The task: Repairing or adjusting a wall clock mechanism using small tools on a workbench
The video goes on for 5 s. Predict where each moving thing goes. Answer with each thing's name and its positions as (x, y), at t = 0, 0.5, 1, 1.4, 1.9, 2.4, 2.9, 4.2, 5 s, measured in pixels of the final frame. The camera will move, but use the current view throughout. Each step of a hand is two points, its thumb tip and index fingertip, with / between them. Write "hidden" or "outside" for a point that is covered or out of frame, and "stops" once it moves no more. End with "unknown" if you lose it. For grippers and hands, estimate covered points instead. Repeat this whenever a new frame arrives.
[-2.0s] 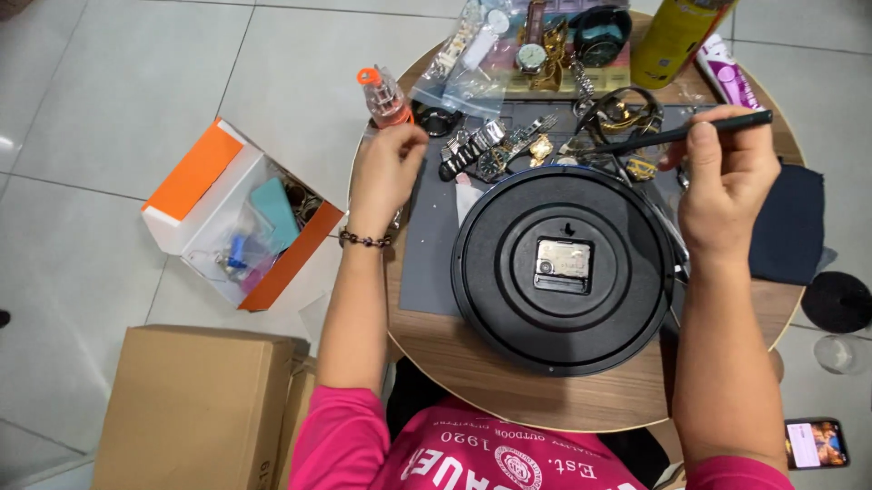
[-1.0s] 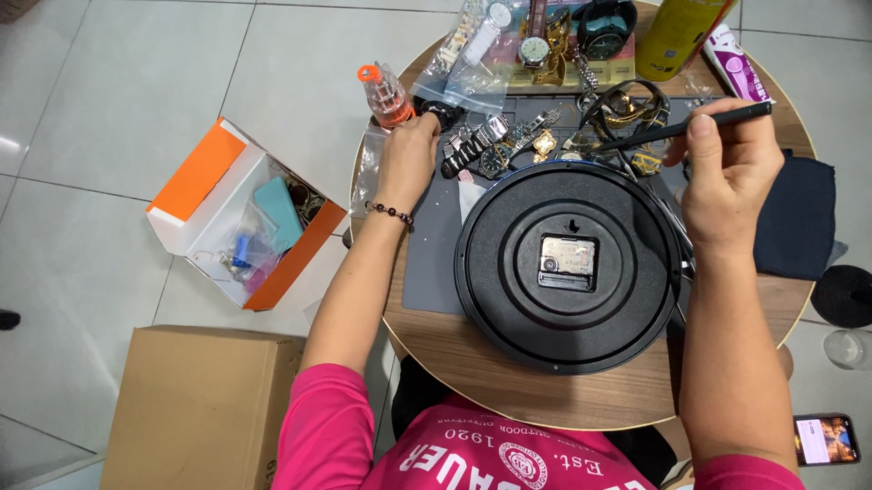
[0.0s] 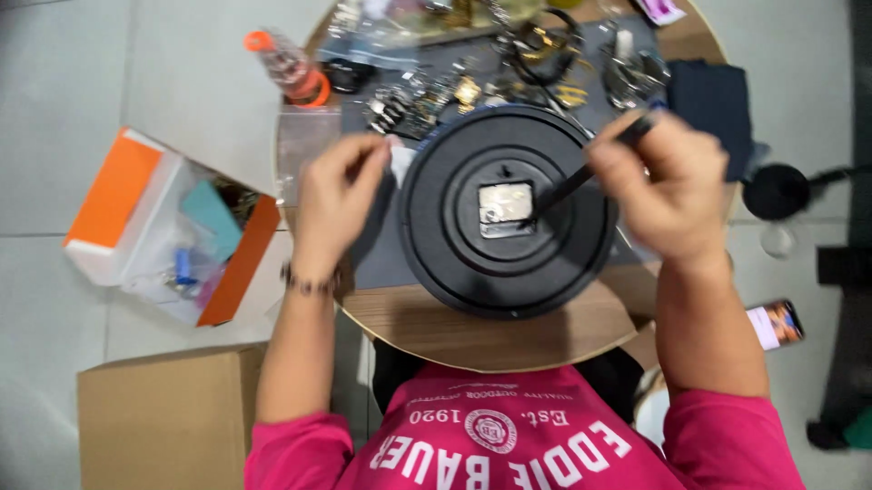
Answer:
round black wall clock: (508, 211) (508, 211) (508, 211) (508, 211) (508, 211) (508, 218) (495, 234) (500, 227) (508, 230)
black screwdriver: (589, 170) (582, 320) (549, 337) (538, 349) (538, 343) (542, 355) (556, 370) (532, 92) (532, 57)
left hand: (382, 152)/(390, 149) (477, 326)/(480, 320) (490, 356)/(489, 355) (480, 337)/(481, 334) (488, 253)/(499, 246) (496, 119)/(474, 100) (492, 126)/(460, 154) (484, 336)/(501, 351) (513, 100)/(529, 90)
right hand: (600, 145)/(599, 155) (576, 317)/(573, 304) (545, 336)/(545, 329) (527, 350)/(536, 343) (526, 347)/(541, 342) (526, 364)/(553, 358) (541, 379)/(561, 368) (525, 92)/(535, 77) (515, 52)/(559, 69)

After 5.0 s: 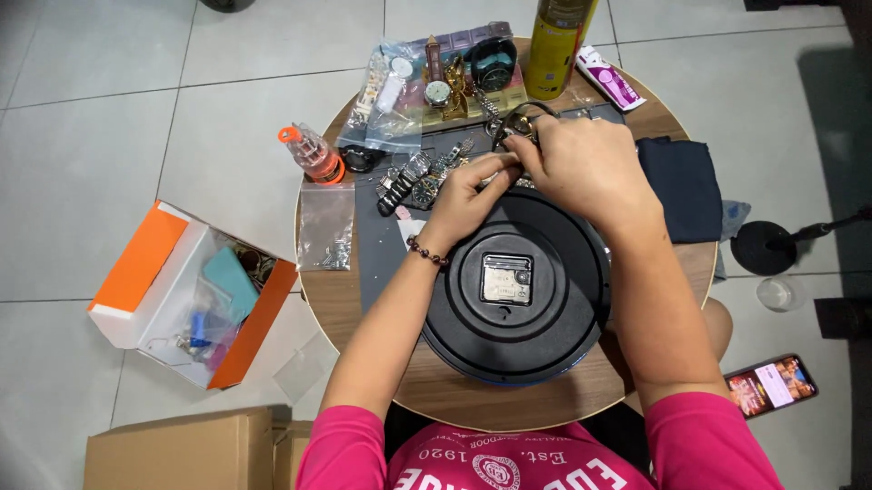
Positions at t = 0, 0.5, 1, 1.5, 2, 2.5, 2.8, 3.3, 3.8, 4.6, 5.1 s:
right hand: (511, 139)/(549, 150) (511, 142)/(553, 148) (522, 151)/(541, 146) (520, 149)/(535, 146) (518, 148)/(540, 152) (518, 138)/(552, 142) (520, 140)/(551, 144) (511, 136)/(549, 130) (521, 139)/(537, 136) (530, 143)/(539, 137) (524, 141)/(549, 145)

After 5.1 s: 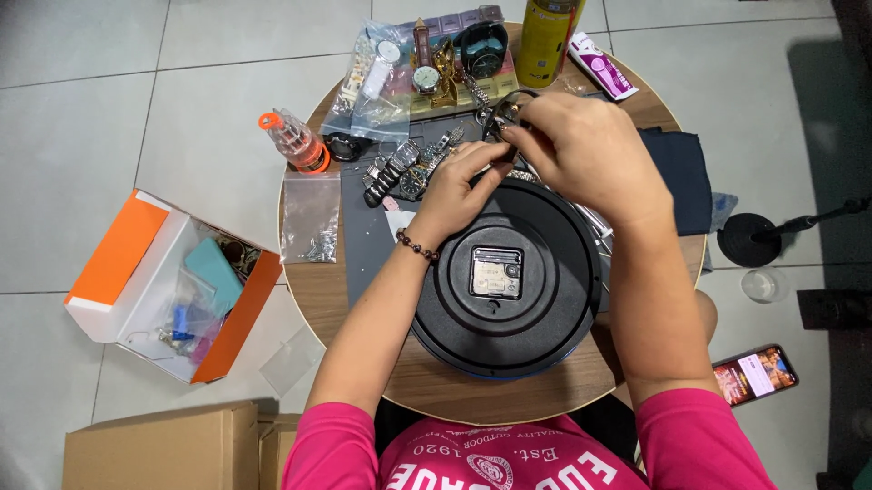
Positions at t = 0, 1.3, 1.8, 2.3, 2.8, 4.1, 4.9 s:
left hand: (506, 169)/(513, 149) (503, 166)/(513, 154) (505, 169)/(514, 153) (505, 172)/(515, 150) (501, 175)/(510, 158) (477, 185)/(496, 178) (478, 185)/(489, 180)
right hand: (511, 129)/(537, 133) (498, 123)/(542, 142) (498, 125)/(542, 137) (512, 129)/(535, 131) (493, 137)/(527, 117) (496, 145)/(516, 138) (492, 133)/(506, 121)

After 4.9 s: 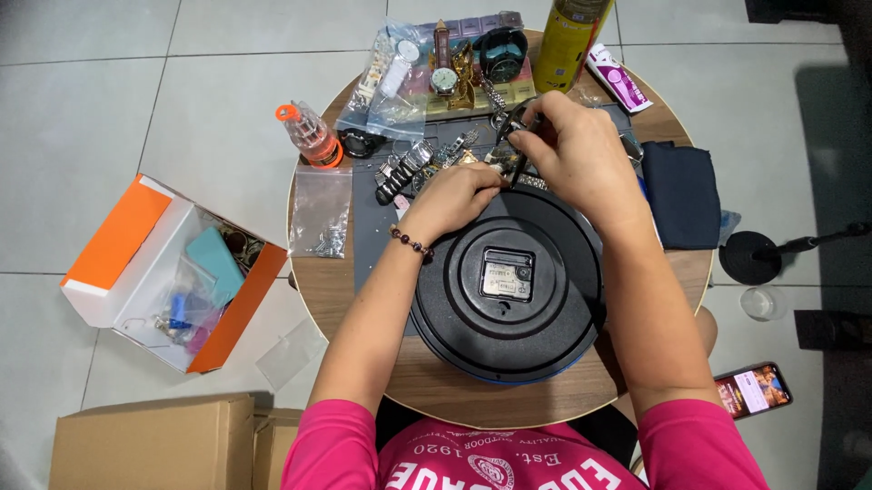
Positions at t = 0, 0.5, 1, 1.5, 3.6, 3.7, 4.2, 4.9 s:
round black wall clock: (507, 283) (507, 283) (507, 283) (507, 283) (507, 283) (507, 283) (518, 279) (581, 292)
black screwdriver: (526, 147) (535, 148) (565, 125) (582, 115) (718, 248) (702, 316) (666, 343) (689, 387)
left hand: (495, 190)/(505, 185) (495, 190)/(508, 185) (498, 163)/(510, 152) (502, 162)/(507, 153) (363, 168)/(365, 164) (382, 213)/(385, 211) (428, 280)/(425, 287) (492, 314)/(467, 265)
right hand: (516, 139)/(531, 127) (542, 138)/(545, 129) (585, 103)/(590, 101) (612, 90)/(616, 85) (763, 152)/(722, 192) (679, 221)/(661, 261) (635, 289)/(621, 282) (720, 300)/(677, 315)

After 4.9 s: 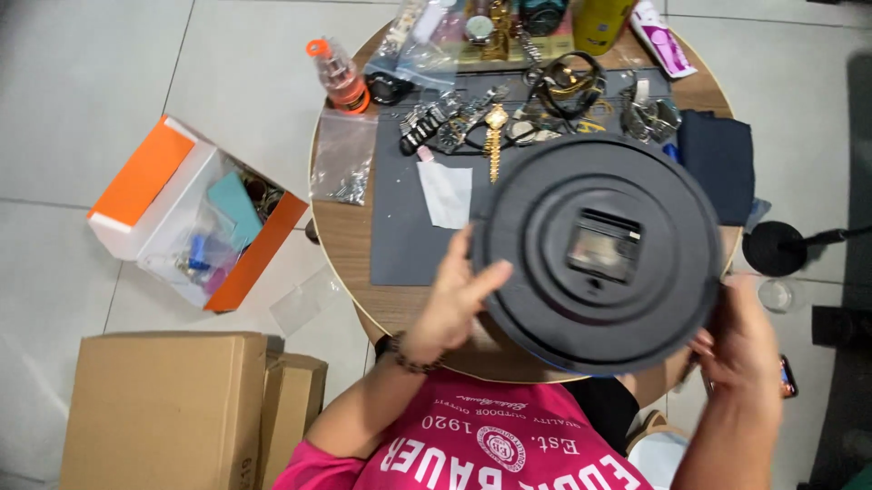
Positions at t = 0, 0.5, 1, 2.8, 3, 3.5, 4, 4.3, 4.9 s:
round black wall clock: (597, 255) (676, 339) (633, 341) (620, 334) (621, 328) stops
black screwdriver: (695, 361) (800, 399) (754, 388) (734, 376) (734, 372) stops
black and silver link watch: (428, 124) (428, 124) (436, 123) (512, 28) stops
steel watch with dark dial: (454, 132) (454, 132) (454, 132) (454, 132) (454, 132) (454, 132) (472, 123) (484, 108) (495, 137)
gold bracelet watch: (496, 128) (496, 128) (496, 128) (496, 128) (496, 128) (496, 128) (496, 128) (517, 117) (526, 122)
small silver metal watch band: hidden hidden hidden (420, 123) (420, 121) (441, 86) (439, 64) stops
left hand: (505, 267)/(483, 221) (538, 318)/(547, 296) (433, 142)/(416, 129) (434, 74)/(417, 59) (427, 131)/(415, 116) (443, 105)/(430, 95) (439, 115)/(452, 95) (501, 121)/(496, 98) (428, 116)/(421, 110)
right hand: (739, 276)/(691, 289) (763, 387)/(764, 357) (716, 375)/(719, 347) (711, 399)/(709, 370) (697, 359)/(699, 331) (692, 359)/(698, 328) (695, 355)/(700, 331) (693, 355)/(702, 331) (692, 350)/(703, 324)

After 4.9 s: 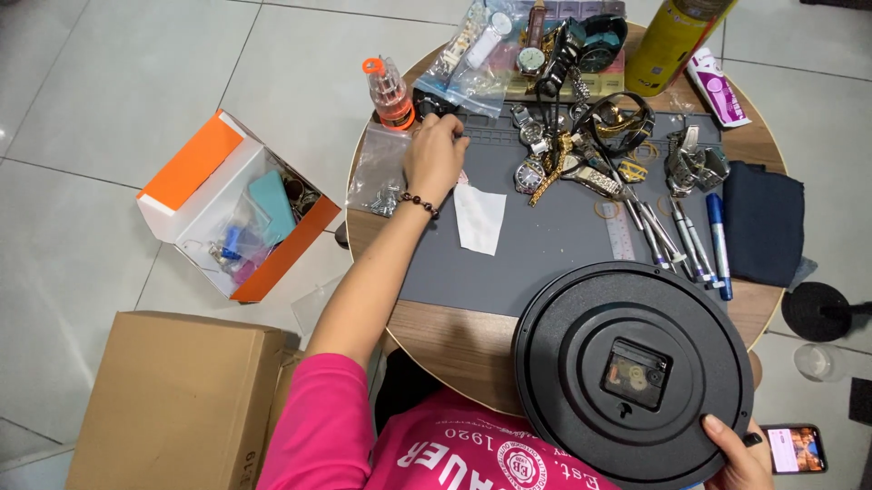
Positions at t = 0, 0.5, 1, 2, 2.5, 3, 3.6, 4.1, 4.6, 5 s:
round black wall clock: (632, 374) (626, 363) (591, 289) (586, 285) (561, 272) (538, 258) (539, 262) stops
black screwdriver: (751, 440) (763, 421) (680, 378) (701, 369) (674, 320) (647, 308) (660, 301) (709, 247) (610, 294) (765, 300)
left hand: (466, 139)/(459, 133) (463, 136)/(461, 140) (415, 143)/(421, 150) (425, 135)/(430, 136) (454, 263)/(448, 241) (442, 241)/(435, 219) (457, 245)/(437, 216) (463, 235)/(441, 212) (487, 267)/(451, 209) (549, 327)/(538, 230)
right hand: (712, 413)/(727, 386) (713, 402)/(712, 373) (668, 317)/(667, 319) (670, 314)/(669, 314) (640, 302)/(669, 284) (618, 293)/(648, 272) (647, 291)/(653, 268) (688, 238)/(678, 235) (593, 299)/(605, 262) (765, 262)/(729, 258)

